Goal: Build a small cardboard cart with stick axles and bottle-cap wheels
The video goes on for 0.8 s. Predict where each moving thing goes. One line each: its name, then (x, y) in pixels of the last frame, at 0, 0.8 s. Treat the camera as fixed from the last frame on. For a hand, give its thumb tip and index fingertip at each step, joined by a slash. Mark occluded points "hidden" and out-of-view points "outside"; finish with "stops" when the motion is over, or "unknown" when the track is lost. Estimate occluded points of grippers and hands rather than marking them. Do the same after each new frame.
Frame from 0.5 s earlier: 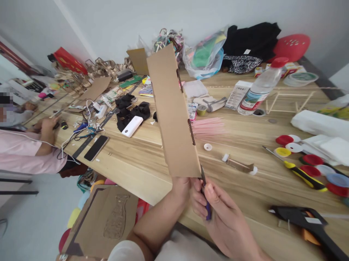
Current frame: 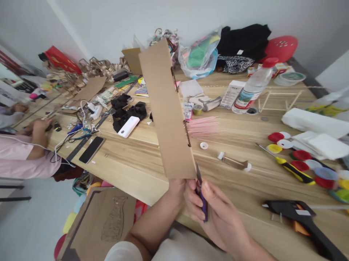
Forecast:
purple-handled scissors: (202, 194) (345, 216)
right hand: (203, 179)/(191, 192) (323, 213)/(308, 207)

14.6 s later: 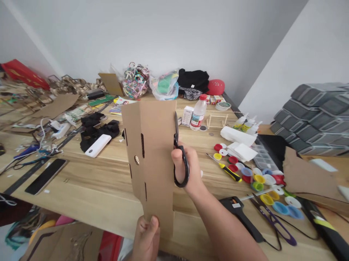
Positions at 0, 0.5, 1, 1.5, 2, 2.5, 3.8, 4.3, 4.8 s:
slotted brown cardboard sheet: (152, 159) (150, 161) (148, 160) (151, 163) (118, 140) (97, 114) (117, 131) (116, 130) (119, 134)
large black scissors: (178, 149) (181, 146) (180, 143) (185, 136) (165, 142) (130, 119) (157, 190) (160, 182) (161, 181)
left hand: (154, 216)/(157, 215) (155, 218)/(156, 215) (153, 218)/(153, 217) (149, 216)/(150, 217) (109, 191)/(114, 191) (84, 175)/(111, 160) (138, 154)/(135, 156) (146, 161)/(143, 167) (147, 160)/(146, 170)
right hand: (180, 147)/(177, 158) (182, 140)/(176, 154) (184, 139)/(176, 152) (184, 125)/(176, 149) (150, 148)/(160, 152) (107, 138)/(129, 132) (158, 190)/(150, 201) (152, 184)/(157, 189) (160, 184)/(158, 193)

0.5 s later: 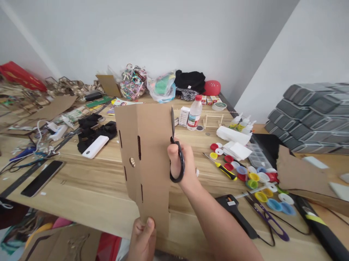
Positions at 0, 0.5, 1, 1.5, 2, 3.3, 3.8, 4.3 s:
slotted brown cardboard sheet: (147, 161) (144, 160) (148, 163) (115, 141) (93, 115) (113, 132) (112, 131) (115, 135)
large black scissors: (174, 145) (173, 142) (178, 135) (160, 142) (126, 120) (153, 190) (156, 182) (156, 181)
left hand: (151, 218)/(153, 215) (150, 217)/(150, 216) (146, 216)/(147, 217) (105, 192)/(111, 192) (80, 176)/(108, 161) (134, 154)/(131, 157) (143, 161)/(140, 167) (144, 160)/(142, 170)
right hand: (173, 139)/(170, 154) (174, 138)/(170, 151) (175, 125)/(170, 148) (144, 147)/(156, 152) (102, 139)/(124, 132) (154, 190)/(146, 201) (148, 184)/(154, 189) (155, 184)/(154, 193)

